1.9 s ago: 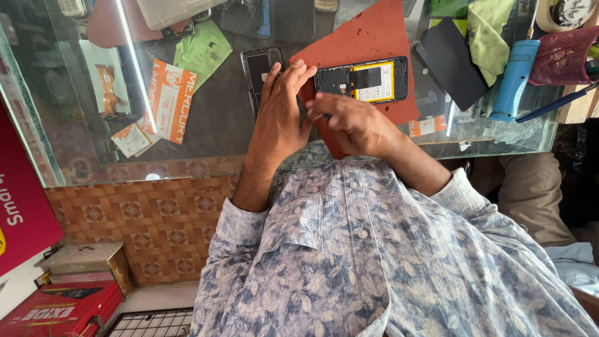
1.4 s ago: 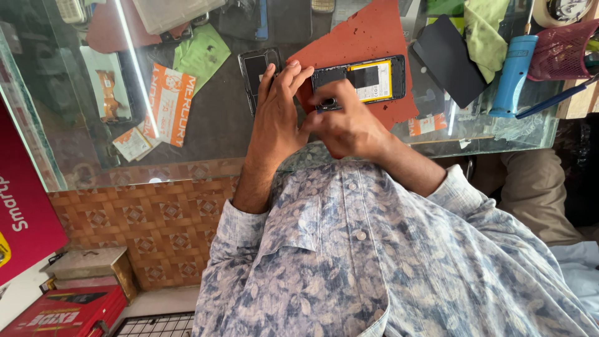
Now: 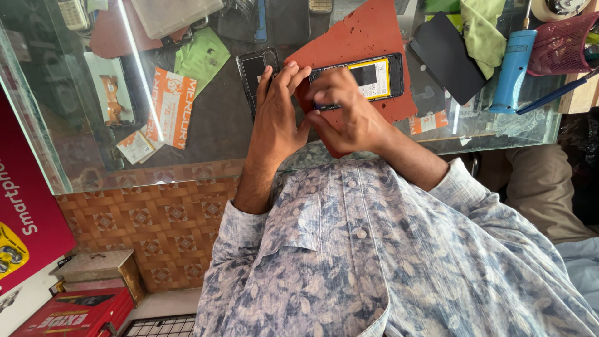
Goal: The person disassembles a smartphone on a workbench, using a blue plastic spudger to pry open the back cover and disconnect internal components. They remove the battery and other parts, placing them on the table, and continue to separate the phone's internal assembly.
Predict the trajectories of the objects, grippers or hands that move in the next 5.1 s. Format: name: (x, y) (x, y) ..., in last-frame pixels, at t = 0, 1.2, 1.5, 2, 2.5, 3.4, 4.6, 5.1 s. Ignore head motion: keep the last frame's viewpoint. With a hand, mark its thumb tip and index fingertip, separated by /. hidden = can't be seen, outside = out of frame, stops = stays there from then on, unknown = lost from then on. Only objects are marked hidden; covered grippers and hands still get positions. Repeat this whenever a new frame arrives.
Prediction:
blue precision screwdriver: (319, 104) (320, 98) (311, 99) (319, 92) (320, 94) (323, 89) (355, 74) (358, 71)
left hand: (313, 112)/(297, 69) (318, 114)/(296, 72) (320, 113)/(300, 71) (320, 114)/(303, 70) (320, 116)/(304, 71) (321, 114)/(302, 70) (333, 113)/(309, 66) (332, 112)/(308, 64)
right hand: (314, 115)/(323, 96) (323, 103)/(329, 83) (309, 107)/(305, 98) (312, 98)/(319, 77) (314, 103)/(323, 83) (318, 96)/(327, 66) (349, 78)/(365, 81) (354, 77)/(363, 80)

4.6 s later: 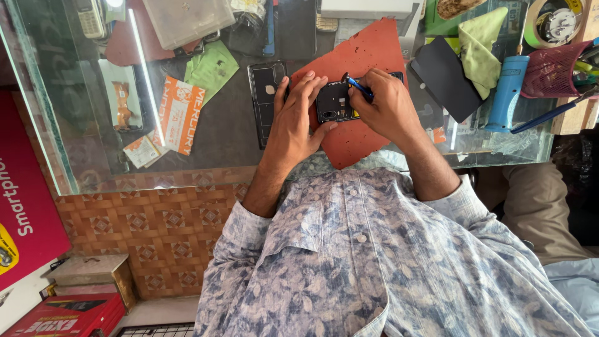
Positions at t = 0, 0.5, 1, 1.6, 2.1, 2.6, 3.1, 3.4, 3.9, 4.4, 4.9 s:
blue precision screwdriver: (360, 89) (363, 87) (365, 85) (366, 85) (367, 83) (376, 82) (402, 86) (373, 111) (368, 108) (354, 113) (348, 112)
left hand: (338, 124)/(319, 79) (337, 123)/(317, 77) (336, 123)/(319, 77) (337, 124)/(318, 79) (336, 125)/(321, 82) (330, 98)/(321, 71) (339, 95)/(341, 81) (341, 94)/(342, 79) (338, 87)/(341, 80) stops
right hand: (354, 92)/(369, 96) (359, 92)/(367, 95) (359, 87)/(362, 93) (359, 89)/(359, 90) (360, 88)/(365, 92) (366, 85)/(366, 89) (397, 91)/(408, 83) (364, 115)/(394, 106) (361, 114)/(387, 100) (351, 118)/(368, 105) (338, 114)/(353, 99)

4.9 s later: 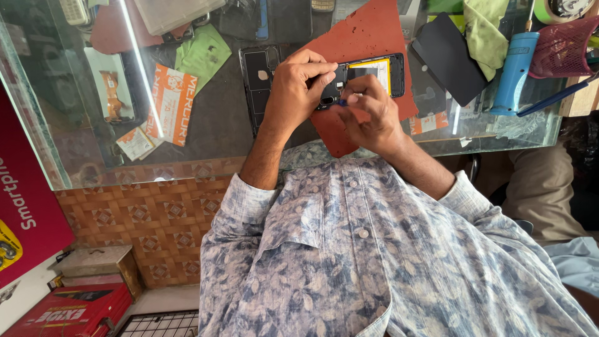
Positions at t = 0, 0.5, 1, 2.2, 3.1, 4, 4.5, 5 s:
blue precision screwdriver: (343, 102) (347, 101) (393, 74) (382, 73) (383, 74) (422, 69) stops
black motherboard cover: (332, 88) (332, 86) (331, 88) (294, 72) (261, 87) (268, 99) (261, 101) (261, 101)
yellow-edged phone battery: (370, 77) (370, 77) (370, 77) (370, 77) (370, 77) (370, 77) (359, 89) (357, 100)
left hand: (334, 73)/(335, 66) (333, 72)/(335, 64) (330, 71)/(332, 63) (281, 59)/(281, 49) (246, 76)/(241, 68) (260, 89)/(249, 85) (287, 94)/(283, 88) (325, 115)/(313, 91)
right hand: (333, 104)/(348, 88) (348, 104)/(355, 93) (382, 81)/(417, 58) (380, 80)/(403, 41) (380, 80)/(404, 41) (418, 68)/(427, 67) (367, 112)/(376, 45) (348, 118)/(376, 80)

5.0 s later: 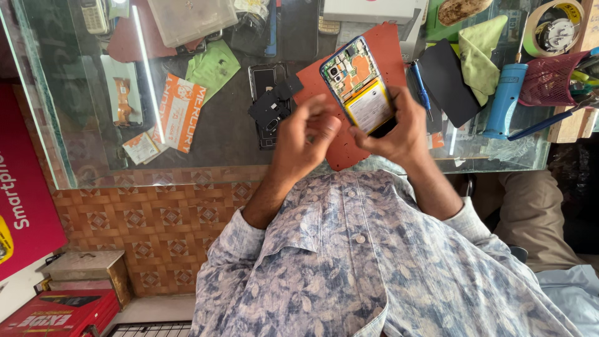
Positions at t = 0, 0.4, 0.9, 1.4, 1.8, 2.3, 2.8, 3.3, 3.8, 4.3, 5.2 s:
blue smartphone body: (359, 88) (341, 113) (349, 116) (348, 116) (360, 116) (354, 105) (341, 102) (310, 90) (321, 91) (321, 90) (344, 89)
yellow-edged phone battery: (368, 107) (340, 131) (347, 135) (349, 133) (359, 133) (358, 125) (345, 119) (320, 107) (331, 109) (331, 110) (317, 118)
long metal pry tool: hidden hidden hidden hidden hidden hidden hidden (456, 101) (424, 141) (388, 147) (431, 98)
left hand: (333, 123)/(322, 100) (335, 125)/(339, 105) (340, 146)/(343, 93) (341, 142)/(347, 90) (346, 142)/(360, 92) (357, 124)/(359, 91) (360, 130)/(340, 86) (346, 119)/(304, 78) (354, 120)/(315, 79) (353, 120)/(310, 81) (315, 118)/(321, 82)
right hand: (353, 128)/(381, 94) (365, 120)/(377, 100) (352, 114)/(361, 85) (359, 112)/(361, 79) (367, 112)/(379, 77) (580, 97)/(590, 96) unknown

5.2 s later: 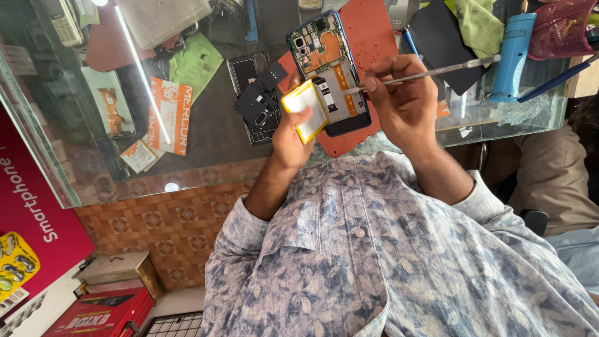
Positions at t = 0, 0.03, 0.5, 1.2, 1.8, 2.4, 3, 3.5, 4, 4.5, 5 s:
blue smartphone body: (330, 75) (331, 74) (345, 67) (344, 68) (346, 69) (320, 82) (332, 86) (349, 93) (352, 95) (348, 91) (297, 65)
yellow-edged phone battery: (305, 110) (307, 109) (304, 94) (280, 21) (278, 27) stops
long metal pry tool: (421, 75) (421, 73) (409, 65) (413, 57) (414, 59) (406, 47) stops
left hand: (303, 111)/(307, 70) (301, 106)/(306, 72) (303, 88)/(314, 89) (269, 42)/(268, 13) (310, 73)/(302, 44) (281, 82)/(327, 59) (297, 88)/(340, 69) (327, 104)/(349, 81) (330, 103)/(352, 88) (318, 93)/(343, 81) (271, 75)/(294, 40)
right hand: (370, 81)/(377, 72) (370, 79)/(374, 69) (373, 72)/(365, 71) (370, 71)/(363, 72) (377, 69)/(370, 71) (406, 57)/(412, 54) (403, 64)/(413, 57) (349, 94)/(380, 69) (353, 91)/(362, 70) (350, 96)/(347, 88) (341, 128)/(340, 121)

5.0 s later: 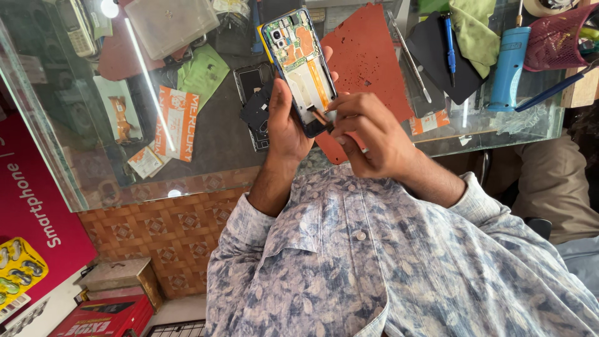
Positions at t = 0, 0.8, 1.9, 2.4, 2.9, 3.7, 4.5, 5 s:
blue smartphone body: (300, 73) (312, 89) (331, 91) (334, 94) (340, 83) (306, 74) (337, 72) (367, 52)
long metal pry tool: (411, 58) (416, 38) (433, 108) (433, 129) (453, 73) (405, 83) (372, 131) (386, 124)
black phone display panel: hidden (310, 94) (330, 100) (334, 102) (338, 93) (288, 99) (309, 87) (309, 85)
left hand: (276, 82)/(298, 49) (344, 95)/(299, 64) (362, 96)/(318, 82) (364, 96)/(321, 86) (370, 95)/(327, 64) (283, 93)/(281, 57) (320, 87)/(311, 59) (318, 85)/(314, 54)
right hand: (343, 133)/(341, 126) (421, 59)/(426, 62) (392, 94)/(402, 92) (383, 97)/(398, 97) (393, 84)/(406, 80) (376, 76)/(367, 74) (346, 93)/(356, 93) (364, 80)/(379, 88)

